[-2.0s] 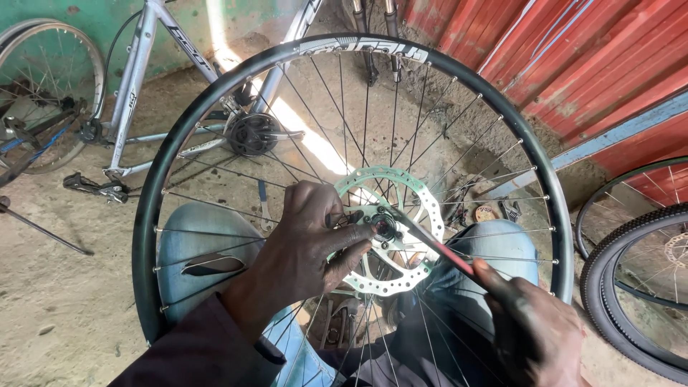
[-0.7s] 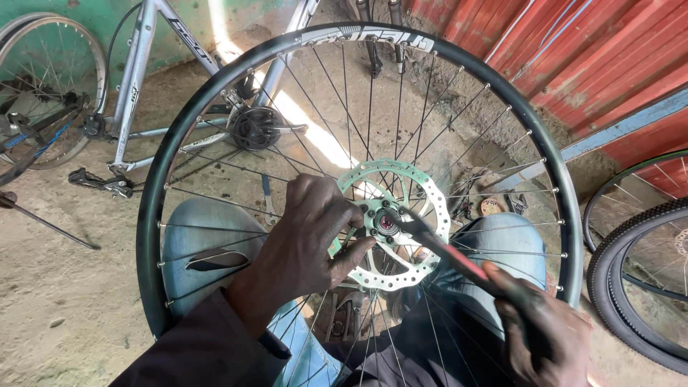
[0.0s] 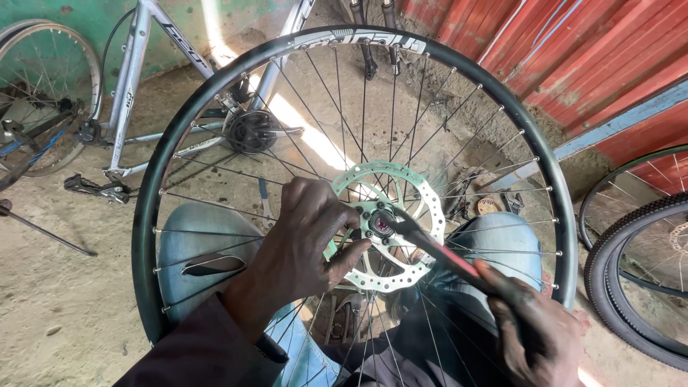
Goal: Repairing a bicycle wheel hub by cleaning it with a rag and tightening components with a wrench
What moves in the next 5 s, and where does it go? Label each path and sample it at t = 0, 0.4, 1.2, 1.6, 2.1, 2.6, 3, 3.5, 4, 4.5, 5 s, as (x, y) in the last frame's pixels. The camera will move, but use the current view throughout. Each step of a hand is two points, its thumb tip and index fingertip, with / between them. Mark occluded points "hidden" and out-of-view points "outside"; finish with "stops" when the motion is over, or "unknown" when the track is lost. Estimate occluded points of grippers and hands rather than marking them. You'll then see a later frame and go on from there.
open-ended wrench with red handle: (456, 261) (464, 260) (460, 259) (468, 256) (464, 256) (458, 262) (507, 241) (570, 195) (515, 189) (465, 181) (463, 181)
left hand: (369, 245)/(352, 226) (370, 244)/(352, 227) (370, 245)/(352, 228) (370, 245)/(351, 227) (373, 246)/(384, 226) (374, 246)/(382, 229) (373, 244)/(389, 221) (369, 248)/(384, 224) (372, 246)/(384, 226) (371, 247)/(387, 225) (370, 245)/(387, 219)
right hand: (492, 299)/(481, 271) (503, 297)/(499, 270) (504, 297)/(495, 267) (504, 295)/(503, 269) (506, 284)/(498, 268) (497, 293)/(487, 270) (569, 339)/(564, 265) (686, 206)/(647, 178) (577, 122)/(533, 179) (463, 119)/(481, 172) (460, 122)/(472, 180)

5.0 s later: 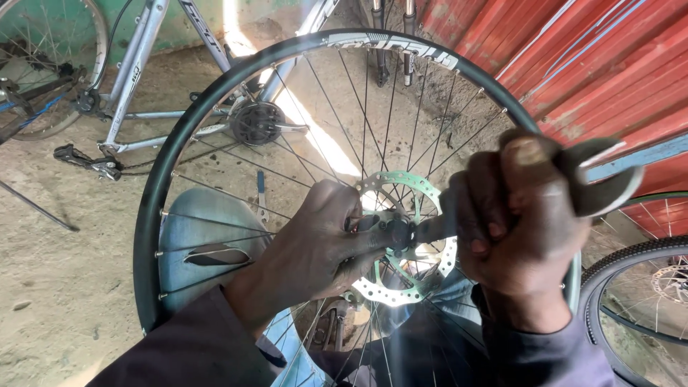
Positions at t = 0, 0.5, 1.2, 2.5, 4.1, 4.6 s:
black bicycle wheel with disc rotor: (389, 233) (390, 234) (389, 234) (387, 234) (419, 145) (380, 230)
open-ended wrench with red handle: (511, 206) (521, 215) (515, 230) (515, 247) outside (669, 280)
left hand: (380, 255)/(405, 231) (381, 255)/(409, 231) (381, 258)/(397, 237) (385, 254)/(370, 235) outside (114, 130)/(121, 140)
right hand: (519, 145)/(518, 206) (521, 153)/(531, 216) (509, 168)/(525, 230) (541, 212)/(528, 253) outside outside/(645, 214)

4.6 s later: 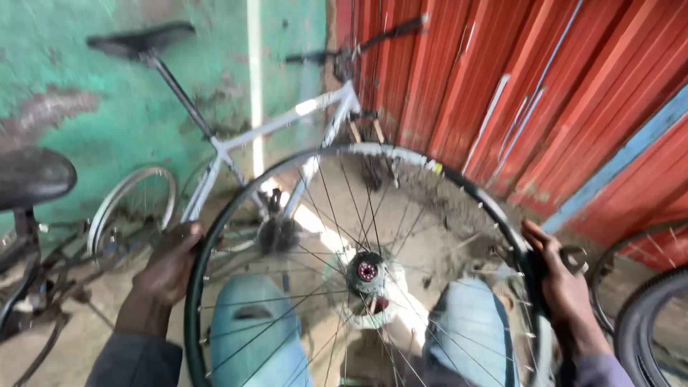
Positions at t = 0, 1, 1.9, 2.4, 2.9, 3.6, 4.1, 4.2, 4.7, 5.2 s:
black bicycle wheel with disc rotor: (367, 279) (348, 320) (351, 294) (351, 294) (351, 294) (351, 294) (358, 286) stops
open-ended wrench with red handle: (557, 263) (529, 294) (414, 224) (368, 237) (371, 268) (384, 292) (396, 289) (395, 285) (385, 279) (384, 282)
small metal hub bearing: hidden (257, 215) (321, 193) (345, 219) hidden hidden (364, 275) (365, 274) hidden hidden
left hand: (197, 227)/(199, 233) (275, 215)/(259, 214) (324, 202)/(331, 199) (346, 215)/(350, 193) (343, 251)/(344, 199) (333, 252)/(315, 254) (339, 259)/(322, 276) (345, 264)/(326, 277) (353, 269)/(322, 281) (355, 279)/(330, 281)
right hand: (552, 239)/(528, 225) (526, 273)/(512, 268) (395, 204)/(386, 197) (345, 230)/(342, 204) (353, 264)/(345, 251) (386, 291)/(370, 266) (385, 291)/(369, 265) (385, 292)/(372, 267) (367, 286)/(370, 274) (363, 286)/(373, 279)

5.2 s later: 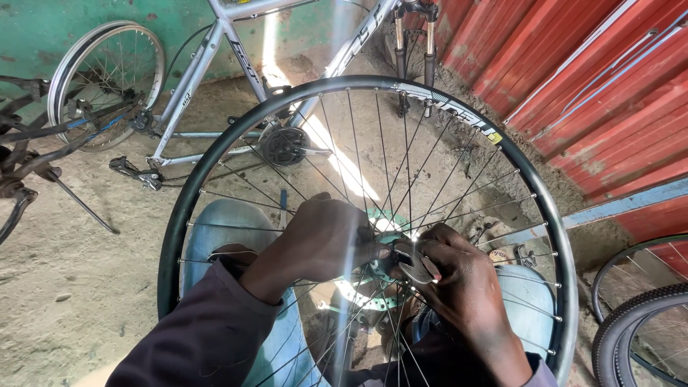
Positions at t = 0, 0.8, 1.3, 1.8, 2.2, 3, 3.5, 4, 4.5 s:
open-ended wrench with red handle: (425, 271) (441, 310) (441, 310) (444, 305) (442, 305) (460, 305) (483, 288) (476, 282) (459, 288)
left hand: (386, 257)/(352, 248) (388, 259)/(354, 253) (384, 258)/(353, 252) (387, 257)/(353, 250) (386, 256)/(355, 252) (385, 262)/(362, 251) (376, 299)/(353, 245) (375, 290)/(383, 262) (376, 284)/(382, 264)
right hand: (397, 269)/(410, 261) (411, 300)/(400, 274) (408, 303)/(399, 269) (402, 301)/(397, 265) (407, 297)/(398, 266) (454, 319)/(442, 285) (480, 327)/(475, 280) (483, 313)/(469, 271) (475, 316)/(463, 290)

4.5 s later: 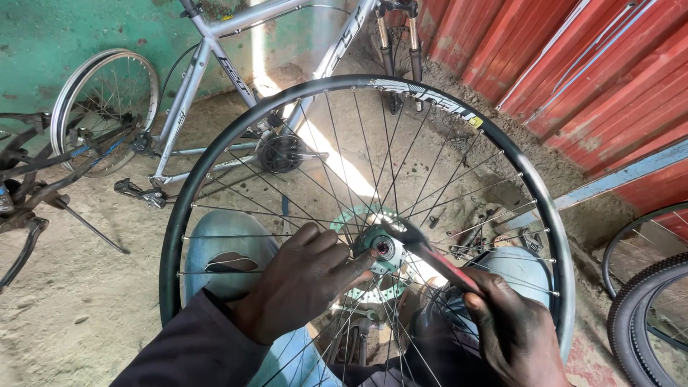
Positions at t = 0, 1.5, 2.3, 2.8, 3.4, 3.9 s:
open-ended wrench with red handle: (449, 271) (452, 280) (435, 291) (445, 291) (443, 289) (453, 280)
right hand: (466, 296)/(454, 273) (471, 312)/(457, 285) (455, 323)/(450, 284) (464, 324)/(463, 286) (456, 318)/(454, 284) (464, 312)/(466, 282)

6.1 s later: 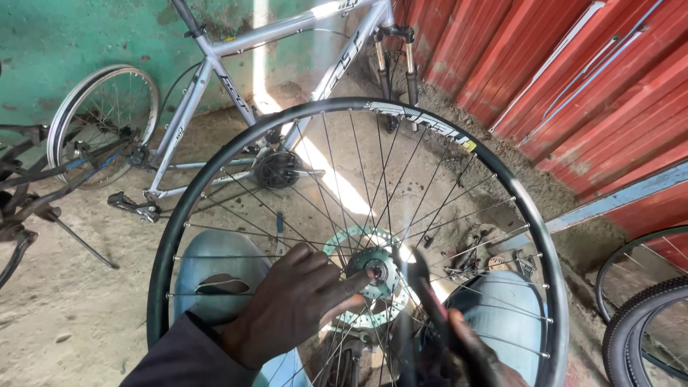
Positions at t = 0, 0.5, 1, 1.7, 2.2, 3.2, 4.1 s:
open-ended wrench with red handle: hidden (434, 318) (446, 319) (469, 321) (434, 330) (413, 325) (446, 307)
left hand: (362, 305)/(367, 277) (361, 308)/(365, 284) (358, 308)/(366, 281) (349, 268)/(341, 247) (371, 241)/(338, 242) (372, 241)/(343, 235) (371, 243)/(325, 241)

